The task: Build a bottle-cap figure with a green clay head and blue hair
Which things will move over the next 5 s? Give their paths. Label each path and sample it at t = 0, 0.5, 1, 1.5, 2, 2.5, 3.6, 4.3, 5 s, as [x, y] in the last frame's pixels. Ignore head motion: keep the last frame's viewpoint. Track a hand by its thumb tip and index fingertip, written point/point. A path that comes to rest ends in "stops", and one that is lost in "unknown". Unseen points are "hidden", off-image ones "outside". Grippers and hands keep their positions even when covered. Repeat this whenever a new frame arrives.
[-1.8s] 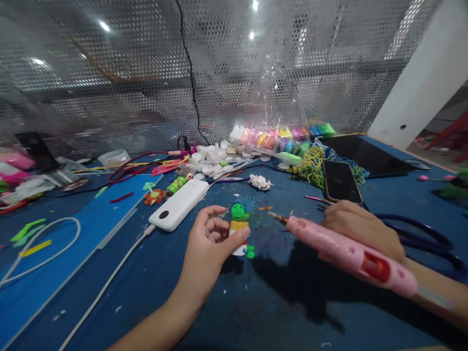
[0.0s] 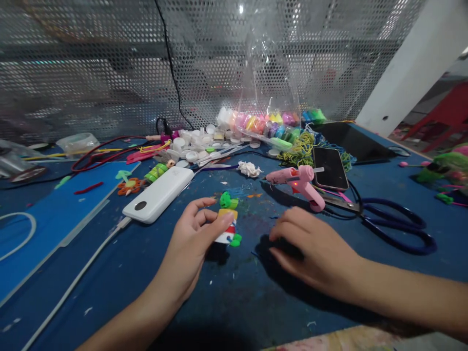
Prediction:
bottle-cap figure with green head and blue hair: [227, 219] [234, 226] [252, 242] [254, 244] [257, 245] [250, 239] [244, 230] [244, 231] [249, 238]
short blue yarn strand: [255, 254] [264, 242] [268, 235] [269, 232] [271, 232] [269, 224] [259, 230] [257, 241] hidden
left hand: [234, 213]/[216, 202] [242, 221]/[222, 206] [261, 244]/[235, 217] [262, 246]/[237, 218] [265, 246]/[240, 219] [257, 233]/[237, 216] [253, 229]/[227, 215] [252, 229]/[229, 217] [258, 242]/[230, 218]
right hand: [280, 247]/[278, 247] [270, 246]/[271, 255] [269, 240]/[273, 240] [270, 231]/[279, 235] [275, 232]/[284, 235] [275, 221]/[277, 215] [262, 222]/[257, 225] [254, 229]/[276, 217] [255, 224]/[280, 220]

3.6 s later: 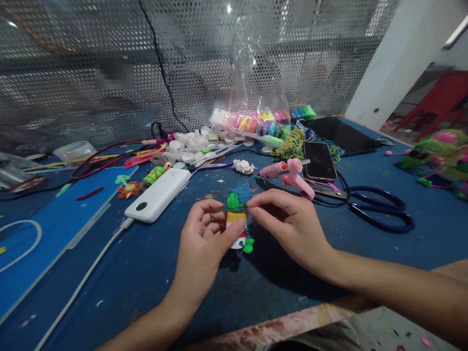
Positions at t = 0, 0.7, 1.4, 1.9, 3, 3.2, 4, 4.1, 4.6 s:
bottle-cap figure with green head and blue hair: [237, 219] [237, 220] [242, 226] [223, 208] [250, 216] [247, 215] [249, 213] [251, 214] [253, 226]
short blue yarn strand: [249, 216] [247, 226] hidden hidden hidden hidden hidden hidden hidden
left hand: [244, 218]/[221, 208] [243, 217]/[223, 210] [250, 228]/[224, 210] [237, 217]/[193, 202] [233, 141]/[273, 187] [233, 145]/[263, 194] [252, 156]/[265, 189] [260, 165]/[270, 187] [233, 156]/[282, 202]
right hand: [252, 210]/[247, 213] [244, 217]/[264, 206] [246, 212]/[268, 208] [265, 209]/[267, 200] [241, 222]/[239, 227] [238, 224]/[238, 229] [238, 220]/[243, 230] [238, 225]/[244, 230] [240, 231]/[245, 237]

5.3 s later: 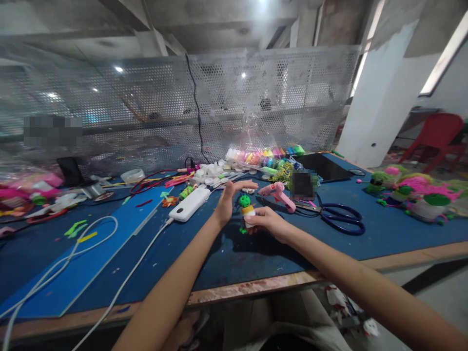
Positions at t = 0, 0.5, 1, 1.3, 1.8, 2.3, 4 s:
bottle-cap figure with green head and blue hair: [248, 212] [248, 215] [246, 219] [259, 199] [252, 170] [254, 180] [253, 184]
left hand: [229, 181]/[259, 194] [237, 184]/[256, 212] [238, 188]/[255, 213] [241, 182]/[249, 175] [245, 182]/[242, 181] [237, 180]/[240, 177] unknown
right hand: [241, 218]/[244, 228] [242, 220]/[247, 230] [242, 223]/[243, 226] [251, 205]/[250, 204] [245, 173]/[246, 172] [247, 185]/[248, 183] [247, 185]/[247, 187]

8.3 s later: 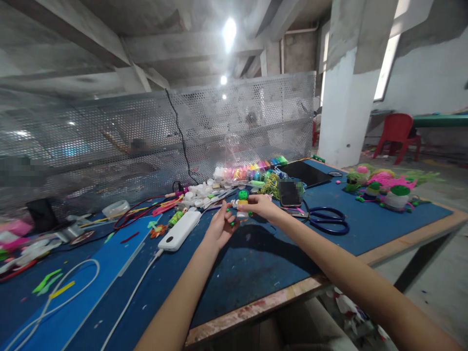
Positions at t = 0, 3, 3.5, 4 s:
bottle-cap figure with green head and blue hair: [242, 204] [248, 198] stops
right hand: [238, 203]/[237, 206] [242, 202]/[242, 204] [244, 199]/[244, 200] [243, 198]/[246, 201]

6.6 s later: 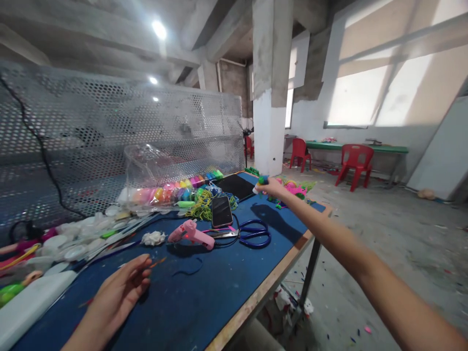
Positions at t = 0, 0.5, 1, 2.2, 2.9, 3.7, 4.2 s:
bottle-cap figure with green head and blue hair: [262, 185] [262, 197] [260, 197] [259, 202] stops
left hand: [144, 266]/[147, 259] [152, 266]/[152, 261] [162, 263]/[159, 261] [167, 277]/[178, 251] [113, 316]/[133, 293] [65, 317]/[83, 310] [169, 265]/[167, 252]
right hand: [260, 187]/[261, 185] [260, 201]/[264, 198] [258, 206]/[260, 201] [174, 252]/[165, 256] [198, 269]/[194, 268] [252, 229]/[253, 221] [190, 239]/[192, 245]

